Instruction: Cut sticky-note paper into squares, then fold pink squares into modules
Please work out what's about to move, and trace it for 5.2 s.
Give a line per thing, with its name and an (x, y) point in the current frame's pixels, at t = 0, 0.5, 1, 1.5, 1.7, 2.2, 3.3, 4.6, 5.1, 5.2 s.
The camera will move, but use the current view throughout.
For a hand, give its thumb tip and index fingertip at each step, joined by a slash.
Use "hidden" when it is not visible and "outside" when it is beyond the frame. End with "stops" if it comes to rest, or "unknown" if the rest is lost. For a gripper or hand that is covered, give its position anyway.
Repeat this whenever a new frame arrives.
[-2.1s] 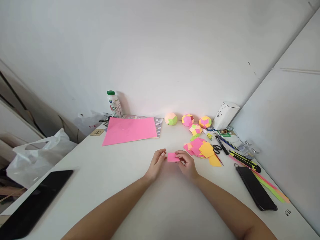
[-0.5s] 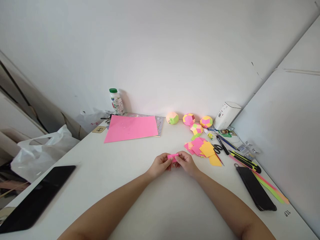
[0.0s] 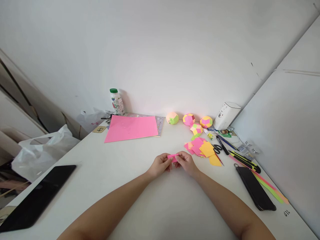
right hand: (176, 156)/(175, 158) (176, 156)/(175, 158) (177, 154)/(176, 159) (178, 154)/(177, 159) (178, 154)/(177, 159) (178, 155)/(177, 159) (175, 165)/(173, 163) (175, 164)/(173, 162) (177, 159)/(176, 160) (176, 160)/(176, 160)

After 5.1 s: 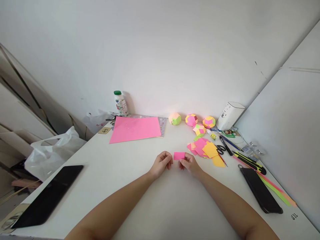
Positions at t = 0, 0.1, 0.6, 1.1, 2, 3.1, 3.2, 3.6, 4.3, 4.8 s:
small pink paper square: (179, 156) (179, 156) (178, 159) (176, 157) (176, 156) (177, 158) (177, 158) (176, 159) (173, 156) (173, 156)
left hand: (173, 156)/(171, 160) (175, 158)/(174, 159) (178, 161)/(176, 164) (177, 159)/(174, 162) (175, 157)/(174, 158) (173, 156)/(174, 156) (173, 156)/(174, 156) (174, 159)/(175, 156) (173, 154)/(171, 160) (174, 154)/(172, 161)

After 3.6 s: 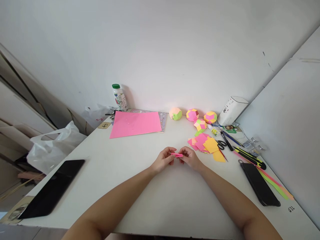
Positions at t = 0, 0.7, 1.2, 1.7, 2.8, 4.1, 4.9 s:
left hand: (175, 154)/(176, 152) (174, 150)/(172, 155) (175, 150)/(173, 156) (173, 148)/(172, 154) (174, 148)/(173, 155) (174, 151)/(173, 156) (178, 155)/(177, 157)
right hand: (178, 155)/(180, 155) (179, 155)/(182, 154) (179, 160)/(175, 154) (177, 158)/(175, 150) (177, 158)/(174, 154) (183, 158)/(176, 153) (179, 155)/(178, 154)

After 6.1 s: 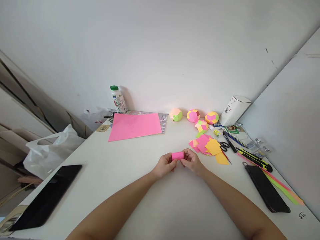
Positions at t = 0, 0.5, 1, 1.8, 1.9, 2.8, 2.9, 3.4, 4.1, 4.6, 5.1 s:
left hand: (178, 160)/(178, 161) (176, 160)/(173, 161) (175, 153)/(176, 160) (178, 162)/(177, 161) (178, 162)/(176, 161) (174, 153)/(177, 159) (175, 153)/(178, 159) (176, 153)/(175, 158) (180, 159)/(179, 159) stops

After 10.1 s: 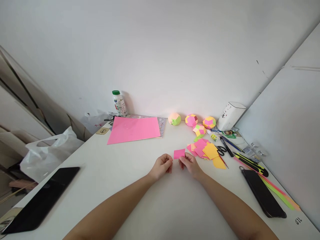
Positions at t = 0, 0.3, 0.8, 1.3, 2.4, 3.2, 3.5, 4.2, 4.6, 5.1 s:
small pink paper square: (179, 154) (177, 155) (177, 157) (177, 163) (181, 153) (175, 159) stops
left hand: (174, 159)/(171, 162) (175, 159)/(167, 158) (173, 158)/(175, 155) (175, 157)/(175, 164) (172, 155)/(169, 164) (174, 155)/(176, 163) stops
right hand: (180, 157)/(181, 161) (179, 158)/(180, 162) (180, 161)/(178, 155) (177, 161)/(181, 164) (182, 155)/(182, 156) (177, 162)/(175, 164) (177, 160)/(178, 163) (178, 160)/(180, 157) (177, 160)/(178, 164) (177, 159)/(178, 164)

